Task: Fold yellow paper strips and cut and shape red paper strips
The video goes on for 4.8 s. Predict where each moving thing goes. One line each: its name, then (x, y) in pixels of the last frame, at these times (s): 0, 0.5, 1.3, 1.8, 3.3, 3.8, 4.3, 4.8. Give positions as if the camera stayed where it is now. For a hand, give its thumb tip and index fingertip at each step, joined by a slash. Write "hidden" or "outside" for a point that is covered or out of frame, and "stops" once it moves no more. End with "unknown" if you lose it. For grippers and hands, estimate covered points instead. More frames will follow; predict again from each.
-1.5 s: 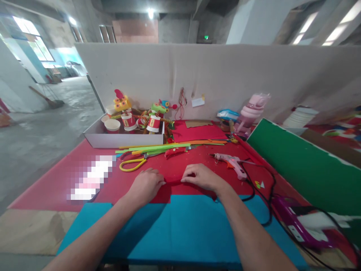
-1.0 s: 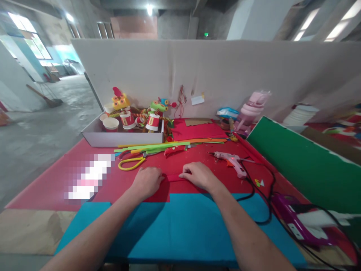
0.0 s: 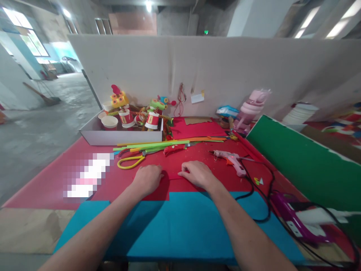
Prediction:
left hand: (162, 173)/(158, 175) (171, 179)/(178, 176) (174, 184)/(176, 183) (177, 184)/(182, 176) (177, 185)/(182, 180) (177, 184)/(185, 177) (177, 184)/(184, 177) (176, 185)/(189, 177)
right hand: (179, 173)/(185, 175) (188, 173)/(191, 174) (197, 172)/(200, 174) (201, 170)/(204, 173) (181, 196)/(184, 177) (201, 186)/(199, 174) (203, 172)/(204, 172) (202, 171)/(203, 172)

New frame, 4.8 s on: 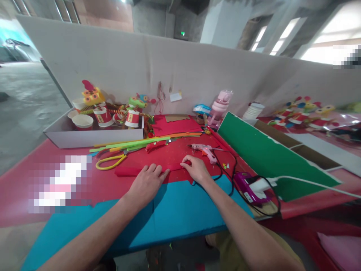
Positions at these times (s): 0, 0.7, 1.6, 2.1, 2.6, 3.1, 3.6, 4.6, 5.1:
left hand: (159, 178)/(170, 170) (158, 177)/(169, 169) (161, 176)/(173, 169) (162, 177)/(174, 171) (161, 177)/(172, 171) (161, 177)/(174, 170) (128, 178)/(128, 165) (128, 177)/(125, 181) (126, 177)/(122, 182)
right hand: (181, 163)/(183, 164) (181, 163)/(183, 163) (186, 161)/(187, 159) (179, 180)/(174, 170) (178, 178)/(175, 170) (191, 174)/(186, 168) (185, 172)/(187, 170) (154, 171)/(156, 172) (154, 171)/(157, 172)

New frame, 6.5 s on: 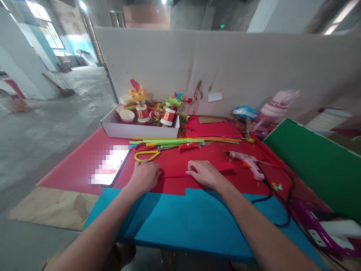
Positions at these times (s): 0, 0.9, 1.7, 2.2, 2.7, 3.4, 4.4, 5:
red paper strip: (184, 172) (184, 172) (191, 174) (192, 175) (196, 175) (196, 174) (206, 166) (219, 188)
left hand: (159, 170)/(156, 175) (159, 172)/(157, 174) (178, 189)/(183, 174) (165, 192)/(169, 177) (168, 188)/(174, 174) (185, 186)/(194, 176) (203, 171)/(199, 171) (222, 191)/(215, 204)
right hand: (187, 172)/(191, 172) (184, 186)/(182, 174) (179, 196)/(174, 177) (176, 196)/(174, 177) (178, 193)/(176, 175) (201, 192)/(195, 176) (223, 166)/(206, 162) (231, 162)/(214, 166)

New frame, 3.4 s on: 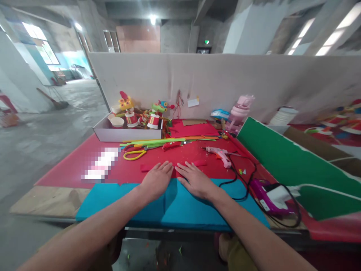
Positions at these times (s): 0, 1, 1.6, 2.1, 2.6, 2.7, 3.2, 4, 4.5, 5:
red paper strip: (174, 166) (177, 156) (184, 170) (176, 171) (175, 168) (175, 169) (170, 173) (170, 184) stops
left hand: (164, 176)/(173, 169) (174, 159)/(173, 161) (186, 172)/(183, 184) (175, 170)/(173, 181) (179, 165)/(179, 175) (178, 166)/(178, 177) (179, 168)/(176, 177) (180, 181)/(174, 190) stops
right hand: (177, 179)/(174, 168) (186, 153)/(178, 153) (190, 150)/(182, 155) (189, 153)/(173, 154) (181, 155)/(175, 159) (184, 153)/(173, 153) (175, 160)/(173, 161) (185, 157)/(190, 163) (188, 158)/(191, 163) (191, 153)/(194, 161)

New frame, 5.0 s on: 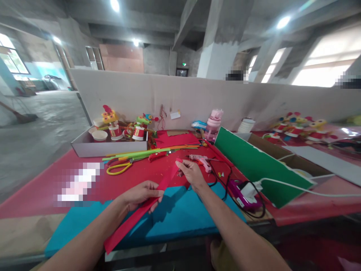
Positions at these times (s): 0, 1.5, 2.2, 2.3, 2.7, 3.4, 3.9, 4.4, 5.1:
red paper strip: (157, 195) (150, 195) (153, 150) (150, 151) (154, 153) (162, 154) (165, 154) (166, 155) (170, 156)
left hand: (165, 191)/(161, 202) (163, 188)/(163, 194) (163, 152)/(162, 158) (160, 153)/(158, 162) (157, 153)/(156, 163) (157, 154)/(156, 163) (156, 153)/(156, 161) stops
right hand: (176, 162)/(179, 169) (167, 170)/(170, 176) (166, 145)/(164, 155) (163, 148)/(161, 158) (160, 151)/(159, 162) stops

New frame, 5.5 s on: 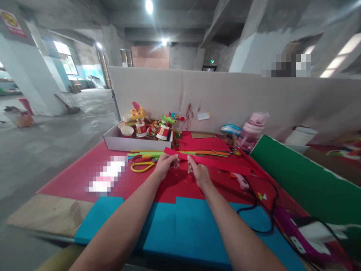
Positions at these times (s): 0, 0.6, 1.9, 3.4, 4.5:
red paper strip: (203, 161) (205, 162) (199, 158) (184, 158) (174, 158)

